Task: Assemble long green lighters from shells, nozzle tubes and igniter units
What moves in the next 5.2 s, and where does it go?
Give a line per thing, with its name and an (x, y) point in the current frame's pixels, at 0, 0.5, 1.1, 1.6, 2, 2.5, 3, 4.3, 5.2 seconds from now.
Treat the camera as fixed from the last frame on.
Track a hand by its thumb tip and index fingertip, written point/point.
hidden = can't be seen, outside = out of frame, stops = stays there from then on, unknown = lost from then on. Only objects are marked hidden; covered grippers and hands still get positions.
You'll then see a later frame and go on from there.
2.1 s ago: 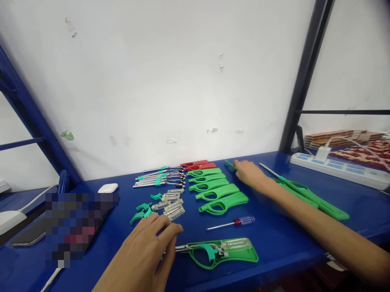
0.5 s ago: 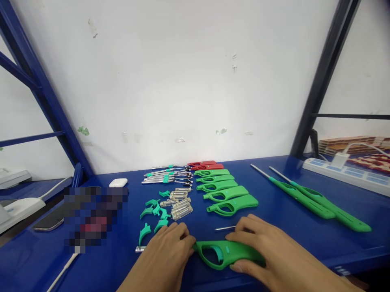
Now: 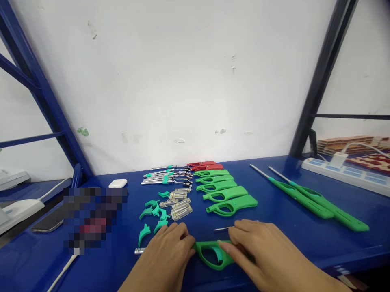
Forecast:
long green lighter with metal nozzle: (210, 253) (209, 253) (210, 253) (213, 252) (214, 244) (215, 245) (219, 246) (213, 225) (221, 234)
green lighter shell half: (224, 253) (220, 254) (221, 254) (230, 248) (227, 246) (229, 248) (231, 250) (227, 228) (240, 241)
left hand: (184, 246)/(194, 256) (184, 243)/(193, 259) (183, 247)/(192, 258) (184, 245)/(193, 250) (155, 236)/(175, 217) (185, 234)/(198, 235) (197, 239)/(210, 229) (188, 219)/(201, 212) (180, 222)/(208, 214)
right hand: (222, 242)/(235, 258) (224, 243)/(228, 258) (223, 240)/(241, 256) (222, 240)/(224, 244) (222, 232)/(229, 244) (223, 232)/(229, 244) (227, 233)/(227, 252) (234, 215)/(223, 222) (250, 242)/(224, 223)

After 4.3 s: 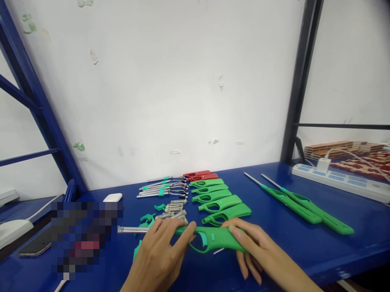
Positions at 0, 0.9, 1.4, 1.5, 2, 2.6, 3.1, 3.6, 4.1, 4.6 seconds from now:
long green lighter with metal nozzle: (207, 238) (215, 246) (220, 243) (229, 229) (228, 230) (221, 231) (223, 227) (224, 223) stops
green lighter shell half: (221, 239) (233, 252) (236, 260) (242, 247) (238, 242) (233, 243) (234, 238) (237, 238) (241, 242) (241, 240)
left hand: (182, 232)/(196, 225) (175, 236)/(202, 226) (188, 238)/(214, 226) (187, 235)/(208, 217) (187, 242)/(206, 233) (190, 243)/(206, 240) (191, 246)/(204, 247) (192, 246)/(206, 246) (192, 246)/(205, 247) (191, 247)/(205, 249)
right hand: (227, 225)/(219, 234) (242, 252)/(219, 234) unknown

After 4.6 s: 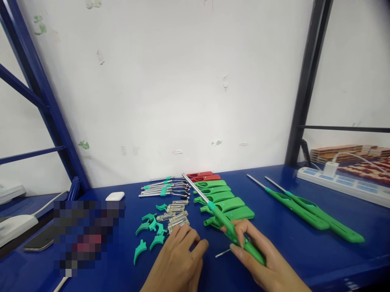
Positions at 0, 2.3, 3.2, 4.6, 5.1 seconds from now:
long green lighter with metal nozzle: (227, 224) (201, 273) (213, 270) stops
small screwdriver with purple and red handle: (224, 252) (224, 252) (239, 243) (239, 243) (247, 232)
left hand: (192, 249)/(206, 251) (162, 250)/(178, 237) (149, 237)/(168, 225) (160, 224)/(164, 231) (171, 224)/(175, 230)
right hand: (230, 240)/(236, 247) (219, 284)/(220, 280) (238, 242)/(232, 239) (237, 242)/(234, 247) (249, 229)/(241, 220)

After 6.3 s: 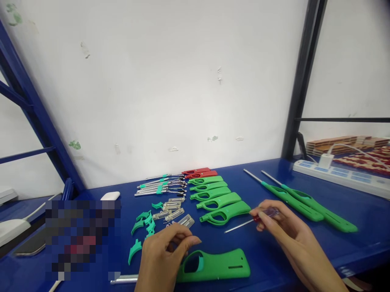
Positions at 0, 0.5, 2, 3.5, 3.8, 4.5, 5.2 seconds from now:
long green lighter with metal nozzle: (206, 268) (206, 268) (206, 268) (183, 269) (175, 268) (157, 268) (156, 271)
small screwdriver with purple and red handle: (255, 219) (256, 220) (245, 234) (248, 231) (219, 226) (214, 218) (214, 224)
left hand: (196, 234)/(192, 243) (186, 231)/(195, 221) (205, 247)/(215, 238) (231, 279)/(242, 256) unknown
right hand: (261, 213)/(257, 209) (262, 210)/(260, 204) (256, 230)/(253, 220) (239, 225)/(230, 206) (223, 213)/(202, 205) (208, 193)/(214, 219) (208, 202)/(210, 225)

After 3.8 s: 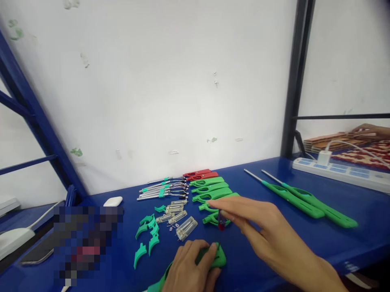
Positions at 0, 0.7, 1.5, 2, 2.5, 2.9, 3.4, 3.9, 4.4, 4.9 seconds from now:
long green lighter with metal nozzle: (180, 270) (163, 271) (162, 274) (163, 271) (167, 264) stops
small screwdriver with purple and red handle: (221, 225) (216, 219) (216, 224) (213, 224) (217, 228) (215, 226) (216, 229) stops
right hand: (225, 213)/(204, 207) (209, 194)/(216, 219) (210, 203)/(213, 225) (208, 202)/(209, 228) (202, 209)/(226, 218) (207, 206)/(213, 220) (205, 212)/(218, 219) (203, 217)/(218, 222) (207, 211)/(207, 215) (209, 210)/(207, 219)

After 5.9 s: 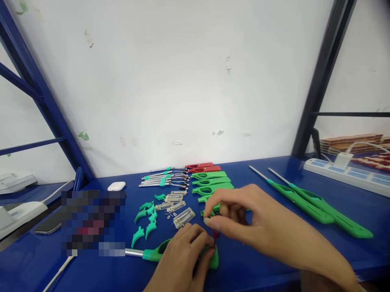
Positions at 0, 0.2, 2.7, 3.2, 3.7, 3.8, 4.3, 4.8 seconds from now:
long green lighter with metal nozzle: (161, 251) (161, 252) (182, 251) (187, 245) (235, 194) (252, 184) (260, 190) (267, 195)
small screwdriver with purple and red handle: (216, 235) (216, 232) (207, 257) (207, 257) (207, 257) (207, 257) (207, 257) hidden
right hand: (205, 222)/(212, 230) (204, 218)/(214, 227) (199, 256)/(197, 245) (224, 278)/(197, 244) (250, 220)/(249, 218) (260, 206)/(259, 203) unknown

